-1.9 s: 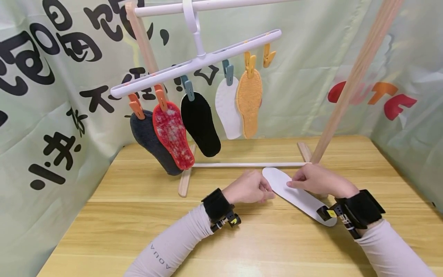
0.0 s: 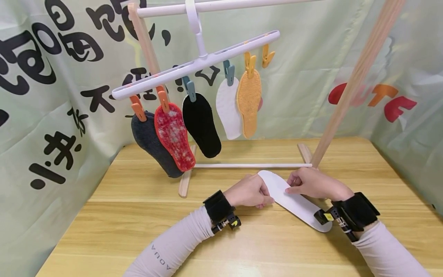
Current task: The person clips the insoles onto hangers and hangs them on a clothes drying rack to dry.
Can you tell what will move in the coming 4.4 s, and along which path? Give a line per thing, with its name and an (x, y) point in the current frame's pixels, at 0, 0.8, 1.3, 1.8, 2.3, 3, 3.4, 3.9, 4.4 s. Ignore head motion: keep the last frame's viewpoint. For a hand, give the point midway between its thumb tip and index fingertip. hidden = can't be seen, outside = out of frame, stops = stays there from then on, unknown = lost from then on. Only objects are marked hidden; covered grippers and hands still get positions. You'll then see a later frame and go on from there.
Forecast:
smooth white insole: (294, 201) (294, 200) (293, 199) (292, 196) (290, 193) (287, 188) (285, 184) (283, 180) (280, 176)
left hand: (276, 205) (276, 204) (275, 203) (274, 202) (273, 200) (273, 193) (274, 186) (274, 180) (274, 176)
right hand: (291, 192) (291, 192) (291, 189) (291, 187) (291, 184) (291, 180) (290, 177) (291, 175) (291, 173)

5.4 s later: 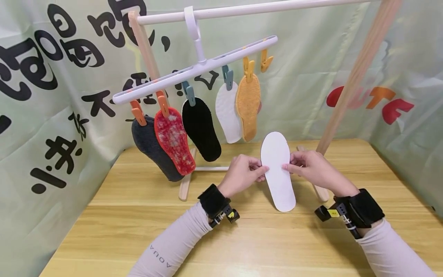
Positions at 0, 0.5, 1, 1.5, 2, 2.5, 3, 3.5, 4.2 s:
smooth white insole: (278, 172) (278, 167) (277, 163) (277, 157) (274, 146) (273, 138) (273, 135) (273, 131) (273, 127)
left hand: (272, 172) (271, 169) (271, 163) (271, 156) (268, 147) (267, 140) (267, 135) (267, 132) (267, 128)
right hand: (290, 170) (290, 166) (290, 163) (290, 156) (289, 139) (286, 107) (283, 78) (274, 59) (269, 56)

